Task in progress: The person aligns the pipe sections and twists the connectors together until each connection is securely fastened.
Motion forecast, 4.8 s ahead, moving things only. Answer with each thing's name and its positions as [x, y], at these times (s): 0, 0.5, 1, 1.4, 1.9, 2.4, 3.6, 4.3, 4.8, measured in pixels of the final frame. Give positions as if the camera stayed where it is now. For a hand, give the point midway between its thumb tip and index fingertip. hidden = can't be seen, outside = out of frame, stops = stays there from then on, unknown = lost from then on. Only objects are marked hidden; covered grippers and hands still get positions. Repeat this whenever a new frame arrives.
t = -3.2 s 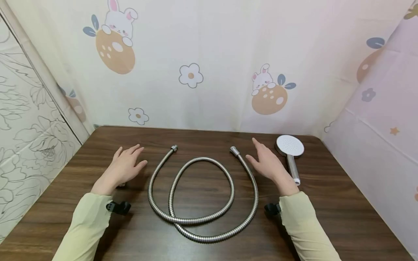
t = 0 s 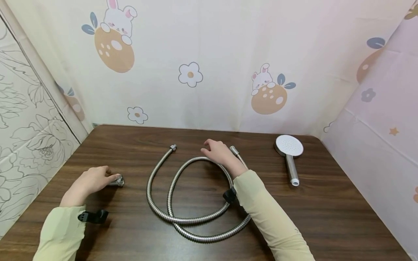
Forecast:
left hand: [119, 176] [120, 177] [121, 177] [121, 177] [121, 181] [119, 185] [124, 182] stops
right hand: [208, 148] [202, 150] [196, 149] [194, 146] [189, 147] [186, 151] [177, 147] [182, 146] [182, 149]

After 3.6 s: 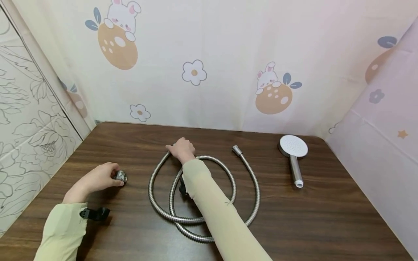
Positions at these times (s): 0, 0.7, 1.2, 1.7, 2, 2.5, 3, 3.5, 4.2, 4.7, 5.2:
flexible metal shower hose: [177, 219] [178, 220] [180, 215] [181, 210] [180, 210] [180, 209] [180, 209] [180, 210] [181, 210] [183, 211] [185, 215]
small metal valve fitting: [121, 176] [121, 177] [121, 176] [121, 176] [122, 176] [122, 177] [123, 176] [123, 175] [126, 175] [126, 175] [124, 166]
left hand: [126, 181] [129, 180] [129, 180] [129, 179] [130, 179] [130, 180] [131, 179] [131, 178] [133, 176] [134, 176] [132, 167]
right hand: [179, 146] [185, 145] [184, 148] [181, 147] [178, 145] [171, 144] stops

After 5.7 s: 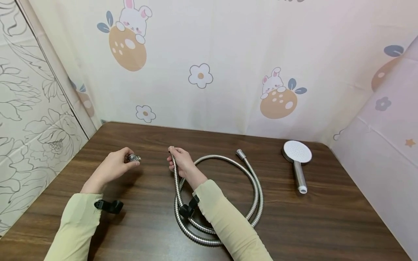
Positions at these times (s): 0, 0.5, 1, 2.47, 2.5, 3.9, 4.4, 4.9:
flexible metal shower hose: [179, 199] [179, 199] [180, 198] [182, 194] [182, 194] [184, 191] stops
small metal valve fitting: [133, 158] [140, 152] [146, 145] [160, 130] [160, 130] [168, 119] stops
left hand: [141, 160] [147, 153] [155, 146] [169, 129] [169, 128] [177, 118] stops
right hand: [174, 148] [171, 149] [169, 147] [178, 139] [178, 139] [180, 133] stops

